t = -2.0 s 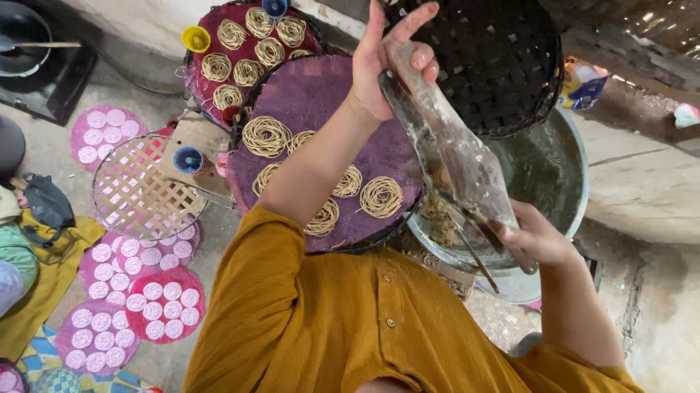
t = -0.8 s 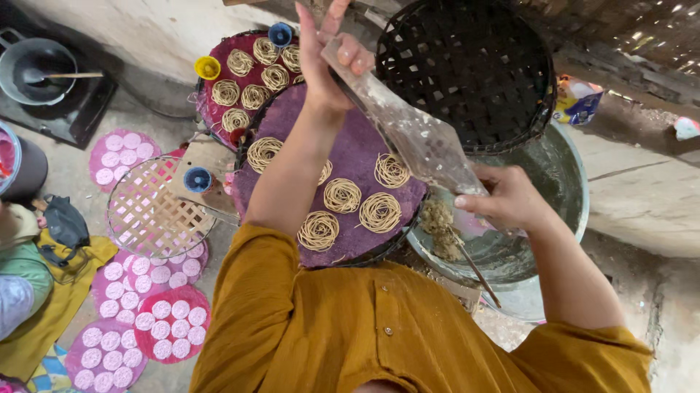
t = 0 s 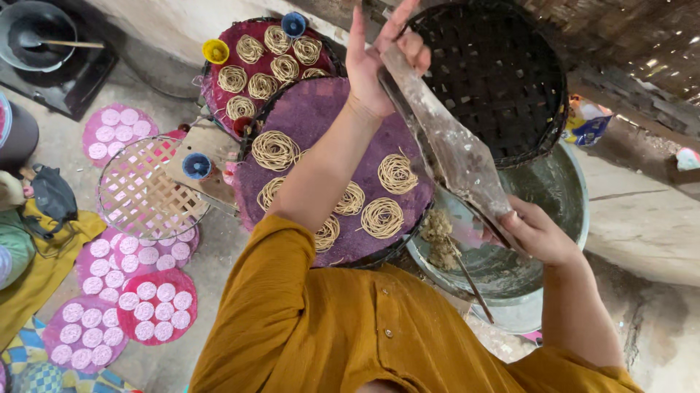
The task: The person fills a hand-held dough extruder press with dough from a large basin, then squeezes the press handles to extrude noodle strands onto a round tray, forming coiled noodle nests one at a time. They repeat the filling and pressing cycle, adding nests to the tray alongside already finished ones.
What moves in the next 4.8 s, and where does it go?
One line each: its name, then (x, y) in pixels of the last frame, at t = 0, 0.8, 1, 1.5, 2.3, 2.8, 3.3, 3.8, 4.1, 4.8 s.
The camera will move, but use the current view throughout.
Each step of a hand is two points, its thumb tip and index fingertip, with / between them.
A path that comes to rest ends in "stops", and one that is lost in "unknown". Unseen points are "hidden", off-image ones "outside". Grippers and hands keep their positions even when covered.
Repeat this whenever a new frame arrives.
dough press barrel half: (440, 172) (384, 135) (375, 141) (365, 138) (417, 125) (485, 196) (527, 269) (472, 220) (456, 203) (436, 185)
dough press plunger half: (462, 155) (400, 116) (389, 126) (380, 124) (436, 114) (516, 171) (564, 304) (635, 327) (585, 272) (525, 248)
wooden dough spatula: (462, 269) (462, 269) (462, 269) (462, 269) (462, 269) (462, 269) (462, 269) (462, 269) (462, 269) (499, 277)
left hand: (352, 10)/outside (272, 3)/outside (260, 4)/outside (238, 9)/outside (296, 19)/(348, 13) (485, 199)/(480, 180) (497, 268)/(494, 262) (471, 232)/(496, 200) (476, 247)/(498, 225) (448, 223)/(475, 195)
right hand: (506, 214)/(483, 217) (443, 153)/(441, 162) (433, 164)/(428, 168) (420, 168)/(422, 154) (460, 167)/(447, 171) (518, 236)/(526, 209) (525, 299)/(560, 290) outside (617, 317)/(659, 319) (508, 271)/(499, 250)

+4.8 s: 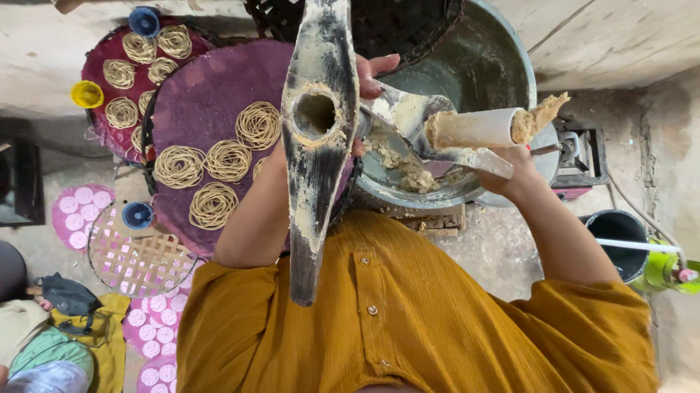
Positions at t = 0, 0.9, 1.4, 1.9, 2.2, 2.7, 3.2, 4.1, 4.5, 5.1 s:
dough press barrel half: (316, 115) (298, 118) (373, 99) (415, 90) (409, 75) (412, 70) (401, 66) (384, 49) (378, 45) (396, 58)
dough press plunger half: (437, 131) (412, 128) (420, 137) (454, 114) (392, 138) (412, 133) (400, 134) (432, 81) (432, 82) (447, 99)
wooden dough spatula: (465, 166) (443, 169) (553, 120) (604, 88) (524, 134) (562, 113) (514, 131) (573, 125) (485, 109) (495, 98)
left hand: (354, 147)/(359, 103) (347, 124)/(356, 85) (381, 129)/(386, 94) (418, 112)/(417, 70) (405, 93)/(403, 48) (415, 86)/(410, 48) (401, 85)/(395, 49) (391, 68)/(383, 29) (397, 65)/(391, 32) (400, 73)/(400, 44)
right hand: (473, 155)/(456, 139) (456, 172)/(460, 149) (583, 140)/(563, 116) (555, 77)/(538, 50) (490, 122)/(468, 97) (571, 98)/(594, 77) (478, 118)/(467, 105) (541, 93)/(559, 96) (487, 104)/(508, 86) (497, 89)/(517, 81)

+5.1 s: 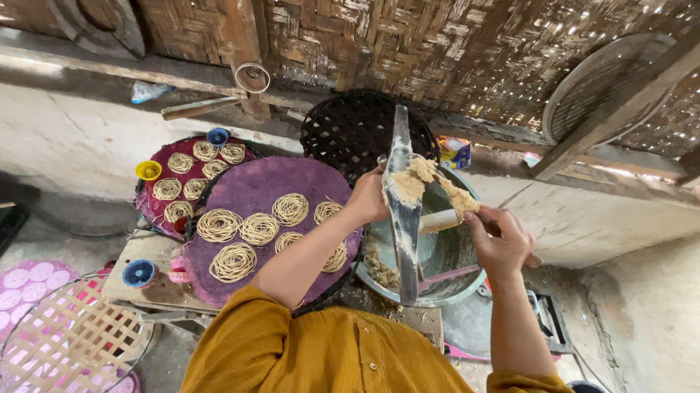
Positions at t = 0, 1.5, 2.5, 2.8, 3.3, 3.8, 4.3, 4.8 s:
dough press barrel half: (402, 190) (326, 153) (301, 169) (333, 221) (340, 218) (331, 232) (170, 320) (166, 341)
dough press plunger half: (435, 222) (381, 248) (379, 256) (431, 228) (420, 238) (369, 225) (131, 297) (72, 351)
wooden dough spatula: (470, 212) (440, 223) (426, 281) stops
left hand: (404, 199)/(406, 182) (339, 185)/(353, 173) (324, 203)/(339, 181) (348, 242)/(354, 195) (338, 236)/(339, 215) (337, 245)/(332, 227) (179, 289)/(150, 261) (151, 307)/(124, 288)
right hand: (470, 215)/(482, 212) (446, 231)/(455, 223) (416, 259)/(362, 253) (445, 248)/(408, 212) (389, 267)/(441, 216) (343, 294)/(394, 211) (368, 210)/(372, 201) (366, 267)/(362, 270)

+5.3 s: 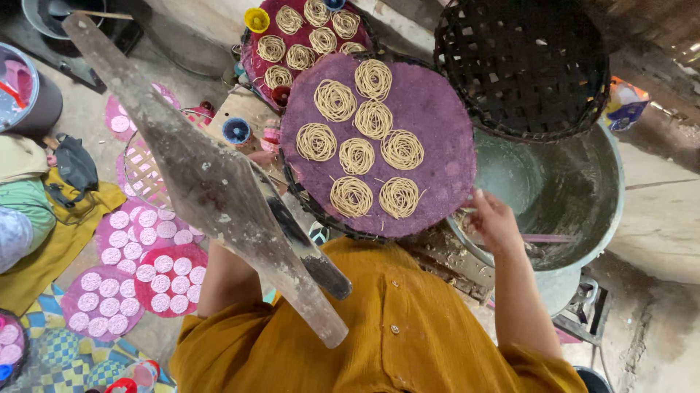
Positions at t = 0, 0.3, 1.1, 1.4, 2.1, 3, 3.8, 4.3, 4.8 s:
dough press barrel half: (282, 224) (287, 216) (419, 172) (436, 199) (423, 189) (422, 204) (446, 161) (448, 164) (432, 163)
dough press plunger half: (213, 188) (227, 187) (464, 167) (482, 190) (455, 173) (452, 203) (470, 145) (473, 153) (457, 160)
round tray with purple mesh: (377, 147) (379, 145) (368, 133) stops
left hand: (275, 173)/(260, 146) (281, 170)/(268, 144) (416, 190)/(434, 130) (387, 25)/(459, 14) (353, 20)/(407, 2) (379, 66)/(425, 57) (395, 10)/(435, 2) (392, 13)/outside (374, 16)/(425, 7)
right hand: (478, 193)/(468, 196) (463, 188)/(458, 185) (474, 248)/(432, 213) (528, 247)/(465, 230) (496, 240)/(477, 237) (488, 265)/(479, 261) (502, 189)/(489, 210) (514, 209)/(506, 221) (491, 219)/(485, 217)

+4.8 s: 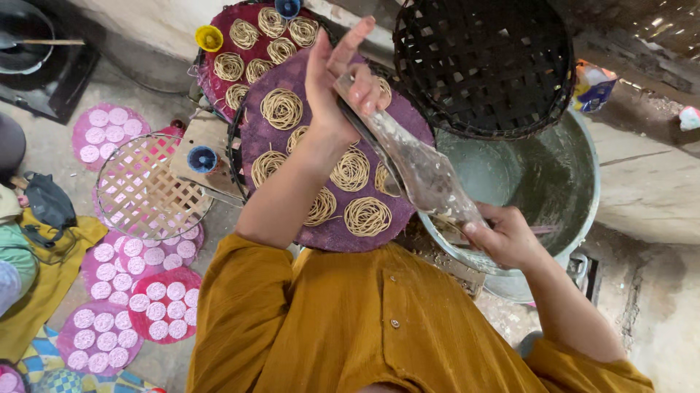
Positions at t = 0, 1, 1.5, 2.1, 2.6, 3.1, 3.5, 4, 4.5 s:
dough press barrel half: (400, 178) (415, 115) (418, 109) (418, 111) (416, 115) (449, 111) (465, 121) (515, 220) (421, 167)
dough press plunger half: (424, 172) (430, 99) (435, 92) (437, 97) (436, 98) (469, 94) (491, 99) (606, 257) hidden
left hand: (317, 37)/(369, 22) outside outside outside (404, 90)/(416, 97) (383, 122)/(371, 93) (468, 106)/(458, 94) (478, 225)/(482, 216) (420, 196)/(440, 156)
right hand: (467, 225)/(462, 221) (471, 132)/(466, 158) (481, 137)/(473, 142) (475, 153)/(476, 143) (469, 149)/(468, 142) (491, 156)/(485, 150) (523, 132)/(529, 103) (543, 247)/(579, 226) unknown

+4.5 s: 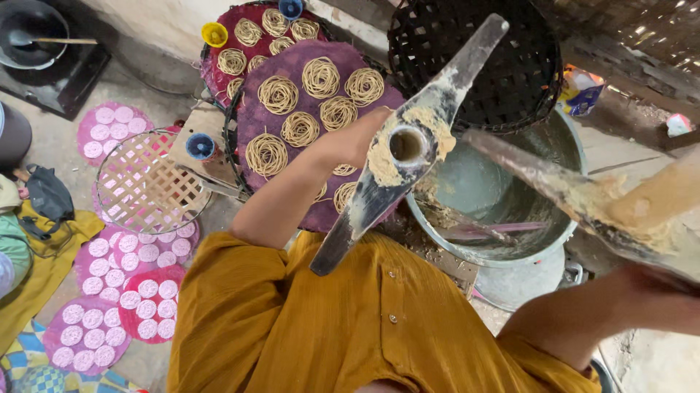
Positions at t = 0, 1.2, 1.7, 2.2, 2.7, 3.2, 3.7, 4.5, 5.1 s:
dough press barrel half: (407, 145) (361, 183) (364, 191) (367, 185) (375, 181) (377, 186) (389, 185) (388, 188) (377, 183)
dough press plunger half: hidden (426, 178) (430, 176) (431, 176) (433, 175) (433, 177) (442, 174) (442, 173) (433, 180)
wooden dough spatula: (470, 224) (464, 215) (429, 203) (424, 200) (457, 218) (439, 215) (451, 206) (451, 216) (435, 200)
left hand: (405, 173)/(425, 136) (381, 165)/(387, 135) (381, 161)/(388, 137) (382, 155)/(391, 137) (390, 179)/(397, 157) (394, 197)/(400, 167) (404, 195)/(410, 160) (405, 201)/(417, 166) (390, 178)/(398, 162)

